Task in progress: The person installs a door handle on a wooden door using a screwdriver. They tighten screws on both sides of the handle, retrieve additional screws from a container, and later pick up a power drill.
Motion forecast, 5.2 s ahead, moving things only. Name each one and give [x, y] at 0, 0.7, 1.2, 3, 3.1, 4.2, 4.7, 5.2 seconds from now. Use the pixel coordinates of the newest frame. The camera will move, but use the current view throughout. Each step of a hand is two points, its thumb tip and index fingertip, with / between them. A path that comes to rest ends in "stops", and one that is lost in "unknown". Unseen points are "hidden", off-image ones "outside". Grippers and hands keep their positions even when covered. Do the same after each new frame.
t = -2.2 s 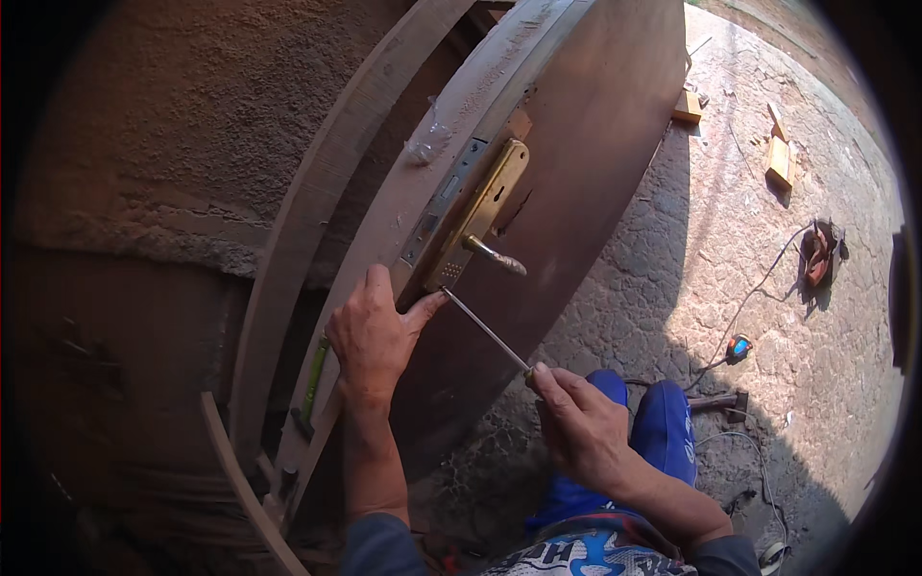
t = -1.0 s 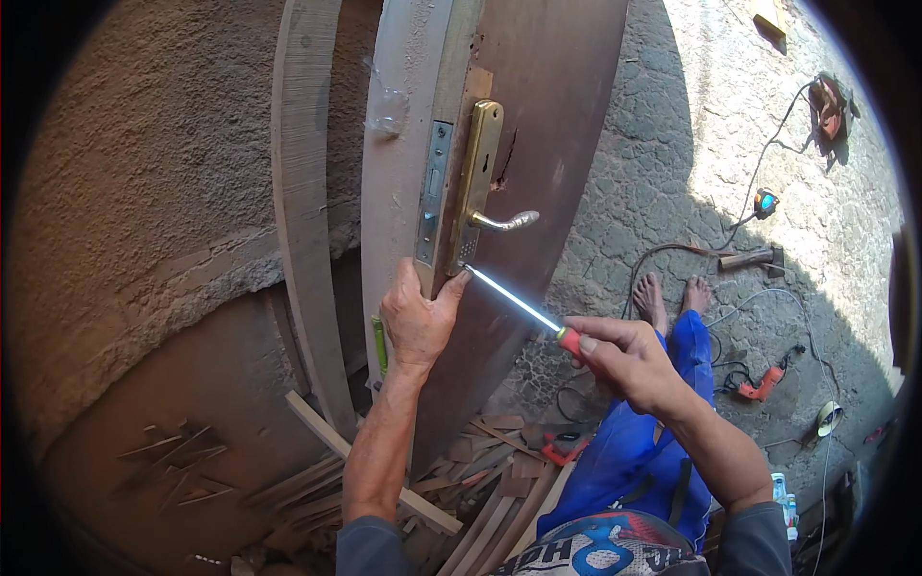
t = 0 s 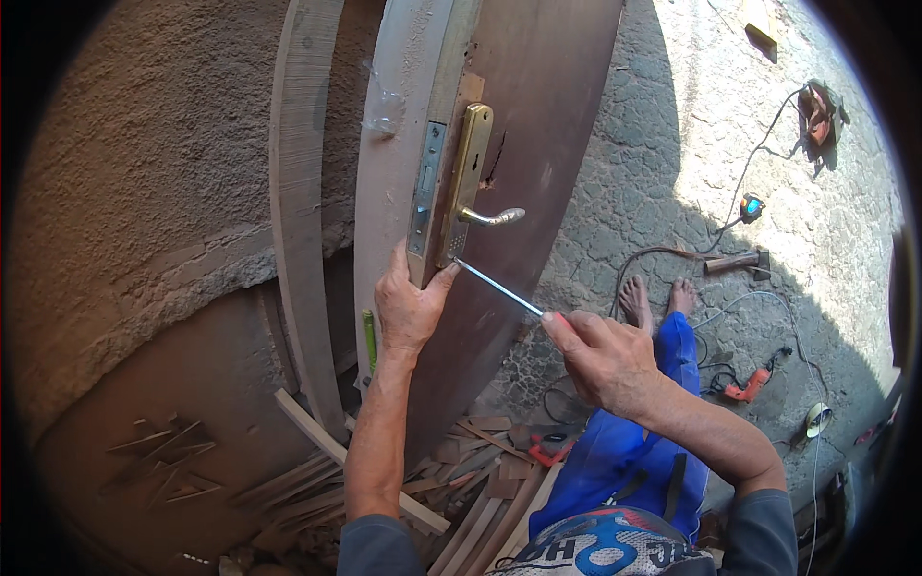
screwdriver with red and yellow handle: [540, 314] [549, 313] [546, 310] [539, 324] [560, 325] [562, 180] [771, 353] [672, 461]
left hand: [458, 265]/[422, 238] [459, 268]/[425, 240] [460, 268]/[426, 238] [470, 263]/[432, 234] [478, 258]/[440, 228] [472, 250]/[434, 221] [434, 244]/[395, 215] [494, 236]/[412, 204]
right hand: [570, 351]/[553, 317] [569, 341]/[561, 300] [572, 345]/[554, 307] [524, 330]/[537, 330] [541, 334]/[549, 335] [532, 183]/[530, 193] [753, 358]/[755, 359] [672, 453]/[666, 458]

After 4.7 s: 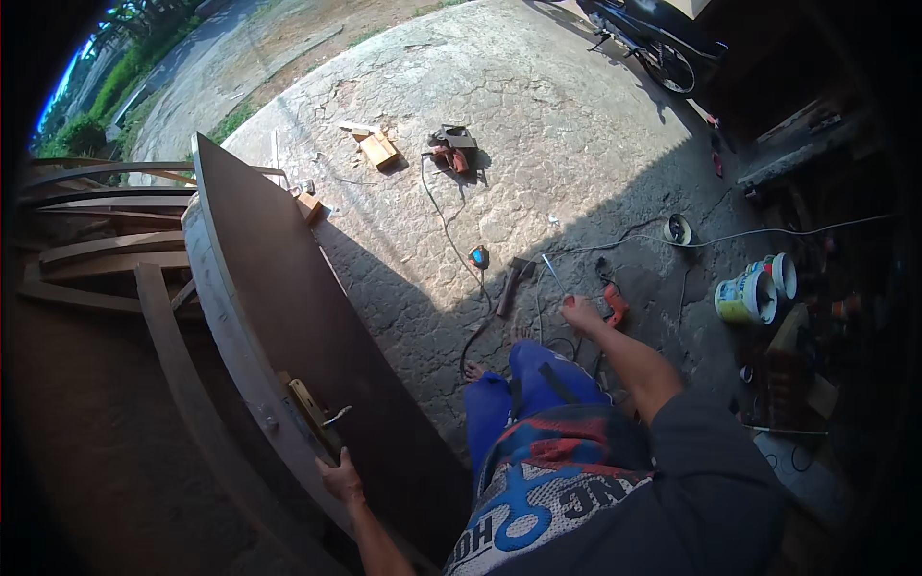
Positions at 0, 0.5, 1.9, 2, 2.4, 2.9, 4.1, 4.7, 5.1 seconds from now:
screwdriver with red and yellow handle: [565, 292] [643, 398] [659, 224] [658, 208] [658, 195] [690, 211] [685, 243] [685, 245] [689, 250]
left hand: [345, 450]/[319, 453] [366, 424]/[318, 437] [543, 47]/[534, 52] [574, 26]/[566, 29] [657, 88]/[652, 90] [710, 142]/[711, 148] [700, 238]/[697, 241] [692, 222]/[687, 228] [691, 218]/[686, 231]
right hand: [558, 310]/[567, 307] [633, 396]/[639, 402] [660, 218]/[651, 225] [658, 203]/[651, 211] [661, 192]/[655, 194] [692, 210]/[689, 215] [687, 235]/[686, 237] [687, 236]/[685, 238] [690, 243]/[689, 245]

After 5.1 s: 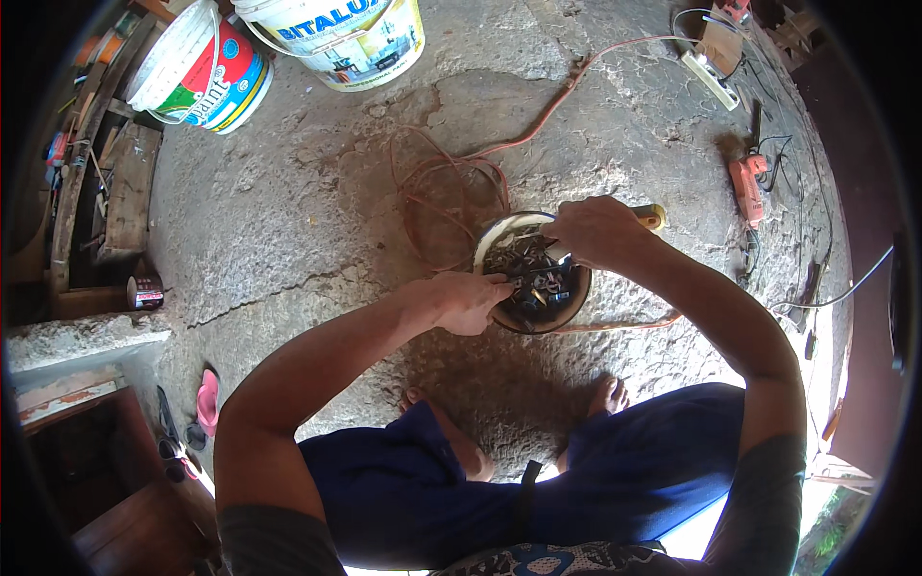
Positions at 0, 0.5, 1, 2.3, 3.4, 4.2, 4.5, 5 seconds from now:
screwdriver with red and yellow handle: [591, 226] [547, 219] [556, 220] [574, 233] [569, 238] [580, 224] [578, 247] [583, 221]
left hand: [487, 320]/[506, 286] [480, 343]/[498, 288] [478, 292]/[477, 278] [486, 316]/[491, 288] [502, 317]/[505, 292] [498, 343]/[494, 317] [490, 312]/[490, 296] [490, 325]/[491, 311]
right hand: [567, 243]/[564, 239] [531, 246]/[534, 243] [538, 237]/[542, 237] [555, 251]/[545, 255] [553, 255]/[548, 253] [554, 247]/[558, 247] [557, 261]/[550, 262] [563, 247]/[567, 247]

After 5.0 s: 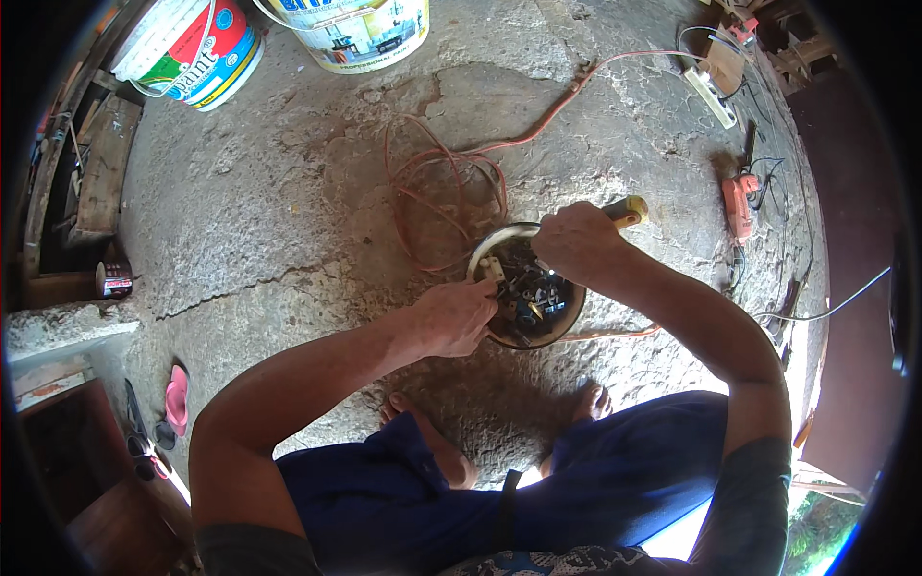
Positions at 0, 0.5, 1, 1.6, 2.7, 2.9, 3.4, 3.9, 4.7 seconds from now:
screwdriver with red and yellow handle: [583, 229] [605, 260] [591, 293] [601, 296] [589, 296] stops
left hand: [480, 330]/[481, 315] [458, 303]/[450, 272] [474, 291]/[477, 266] [487, 296]/[491, 278] [530, 267]/[526, 259] [529, 256]/[525, 254] [482, 258]/[487, 251] [478, 289]/[487, 278] [485, 281]/[489, 263]
right hand: [561, 254]/[564, 254] [587, 266]/[585, 250] [574, 289]/[570, 269] [584, 287]/[577, 286] [577, 294]/[569, 287] stops

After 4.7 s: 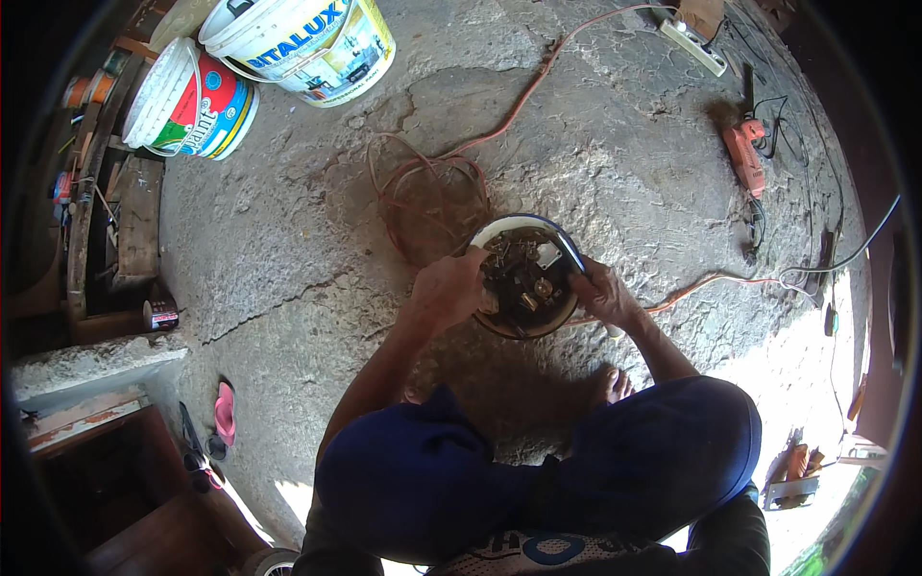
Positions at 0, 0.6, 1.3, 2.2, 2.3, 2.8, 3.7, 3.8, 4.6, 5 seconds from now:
screwdriver with red and yellow handle: [588, 276] [587, 278] [588, 278] [625, 295] [663, 265] [724, 387] [559, 444] [560, 438] [121, 86] hidden
left hand: [476, 275]/[481, 257] [499, 323]/[506, 288] [470, 299]/[476, 275] [370, 477]/[371, 420] [361, 472]/[366, 426] [291, 510]/[313, 494] outside outside [115, 398]/[131, 396] unknown
right hand: [571, 276]/[565, 266] [573, 276]/[563, 268] [572, 277]/[562, 264] [622, 299]/[609, 263] [651, 276]/[640, 233] [695, 394]/[674, 335] [548, 482]/[562, 439] [549, 485]/[560, 444] [111, 108]/[122, 109] unknown

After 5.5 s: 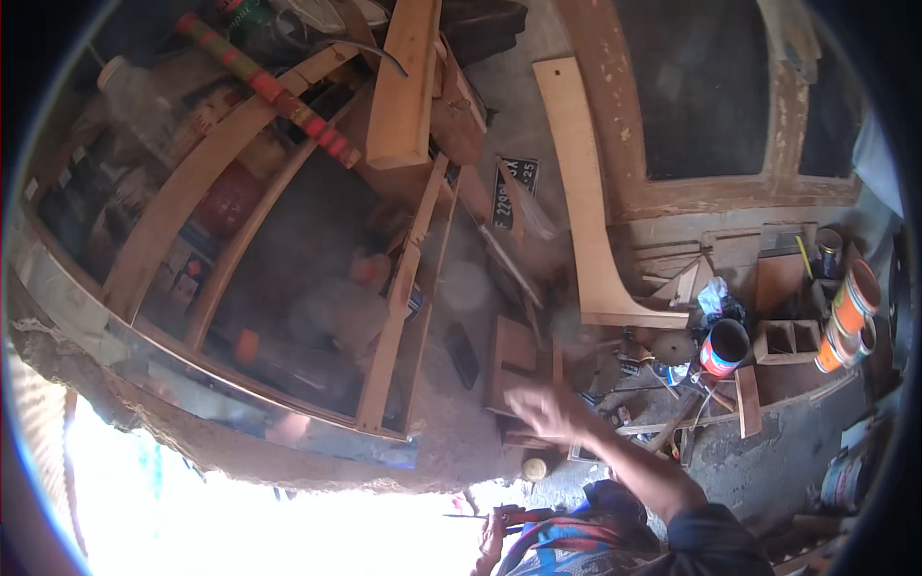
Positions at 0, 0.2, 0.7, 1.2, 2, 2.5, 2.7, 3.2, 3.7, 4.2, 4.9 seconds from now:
screwdriver with red and yellow handle: [500, 516] [518, 521] [528, 528] [521, 486] [501, 521] [486, 552] [485, 560] outside outside outside outside
small clear packet of screws: hidden hidden hidden [513, 348] [511, 499] [506, 539] [501, 546] outside outside outside outside
left hand: [499, 505]/[522, 505] [510, 505]/[533, 504] [513, 516]/[538, 511] [515, 472]/[527, 465] [503, 507]/[503, 485] [490, 539]/[495, 532] [494, 550]/[498, 542] outside/[494, 575] outside outside outside
right hand: [516, 404]/[511, 395] [478, 247]/[472, 240] [441, 230]/[436, 220] [536, 341]/[533, 340] [518, 494]/[513, 490] [508, 536]/[504, 532] [503, 545]/[504, 541] outside outside outside outside

